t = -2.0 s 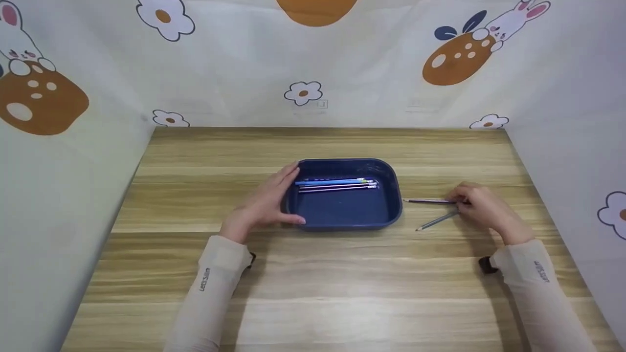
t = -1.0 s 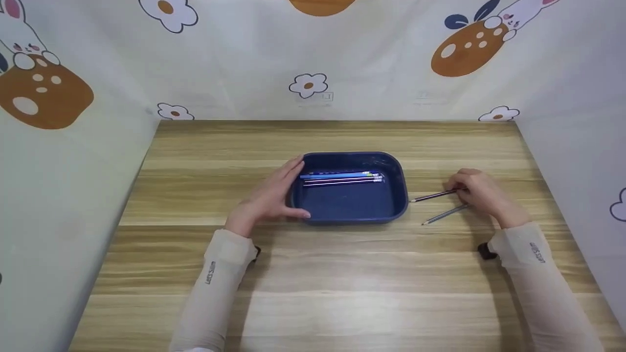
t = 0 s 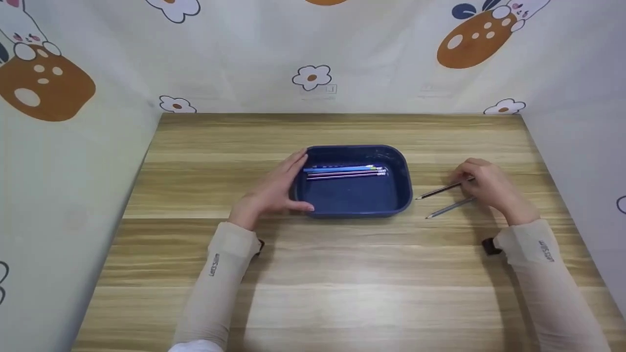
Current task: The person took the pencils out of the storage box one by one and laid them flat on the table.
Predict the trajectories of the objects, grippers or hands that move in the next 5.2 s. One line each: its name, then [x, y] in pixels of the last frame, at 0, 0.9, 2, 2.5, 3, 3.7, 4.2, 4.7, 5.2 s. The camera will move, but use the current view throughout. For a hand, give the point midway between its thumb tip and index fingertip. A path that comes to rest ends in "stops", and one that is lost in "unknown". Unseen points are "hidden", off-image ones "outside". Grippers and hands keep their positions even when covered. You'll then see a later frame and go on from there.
purple striped pencil: [346, 176] [346, 176] [346, 176] [346, 176] [346, 176] [346, 176] [346, 176] [345, 177] [352, 190]
right hand: [454, 182] [428, 178] [398, 175] [386, 175] [378, 175] [359, 179] [354, 181] [351, 185] [355, 189]

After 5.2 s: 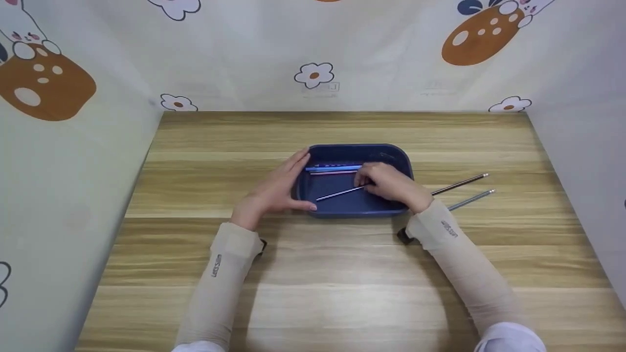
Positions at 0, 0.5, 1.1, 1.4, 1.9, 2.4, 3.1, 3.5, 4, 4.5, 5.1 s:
purple striped pencil: [355, 189] [354, 190] [357, 188] [361, 185] [374, 185] [390, 184] [422, 180] [438, 176] [454, 172] [452, 173] [448, 176]
right hand: [358, 188] [357, 190] [361, 188] [366, 186] [381, 186] [397, 185] [428, 184] [444, 178] [462, 173] [458, 172] [451, 174]

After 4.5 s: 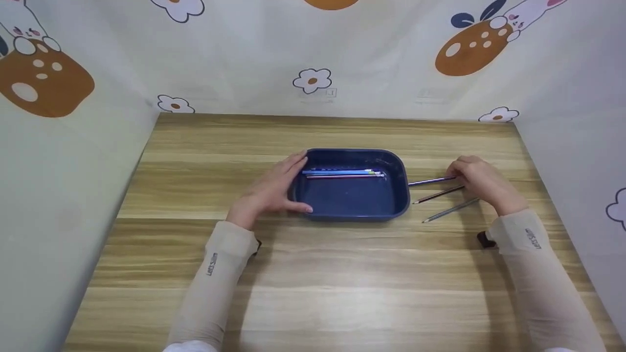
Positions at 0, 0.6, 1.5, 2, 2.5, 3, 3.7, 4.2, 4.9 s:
right hand: [450, 178] [443, 180] [442, 179] [438, 178] [425, 178] [406, 181] [379, 181] [358, 182] [344, 181]

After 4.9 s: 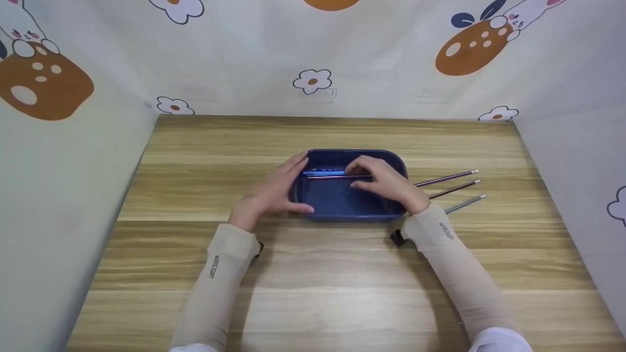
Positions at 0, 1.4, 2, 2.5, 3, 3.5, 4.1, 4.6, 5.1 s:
red pencil: [346, 177] [348, 186] [350, 191] [349, 190] [355, 188] [363, 187] [381, 195] [398, 201] [409, 204]
right hand: [345, 182] [345, 188] [346, 193] [345, 191] [353, 190] [362, 191] [382, 198] [400, 204] [413, 207]

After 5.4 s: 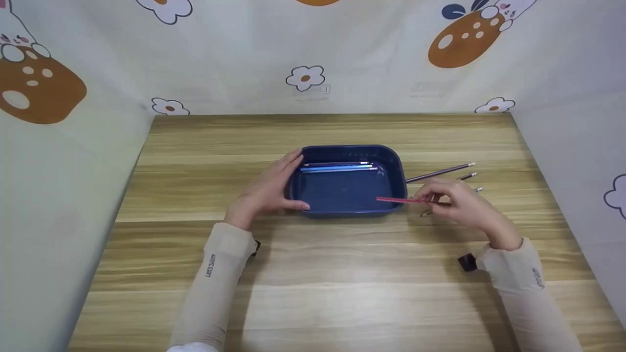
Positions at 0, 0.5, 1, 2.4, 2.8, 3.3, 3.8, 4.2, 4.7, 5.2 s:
red pencil: [415, 201] [435, 215] [448, 228] [461, 213] stops
right hand: [420, 206] [441, 221] [451, 232] [458, 214] [453, 209] [442, 206] [430, 202] [417, 197] [396, 190] [380, 185]

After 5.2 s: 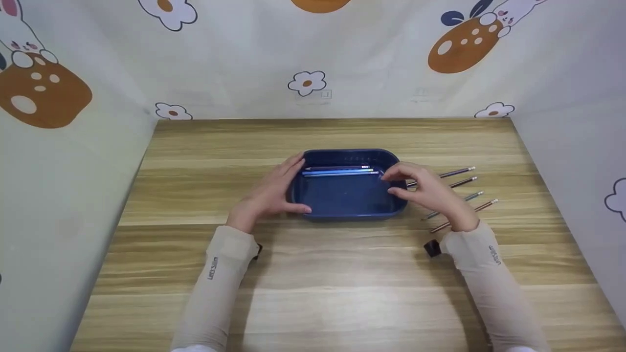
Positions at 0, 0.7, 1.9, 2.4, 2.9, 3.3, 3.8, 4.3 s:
bright blue pencil: [338, 172] [338, 172] [338, 172] [339, 175] [342, 178] [346, 184] stops
thin blue-and-white striped pencil: [341, 174] [341, 174] [341, 174] [341, 174] [343, 180] [344, 187] stops
right hand: [382, 189] [358, 187] [341, 180] [341, 181] [344, 182] [346, 187] stops

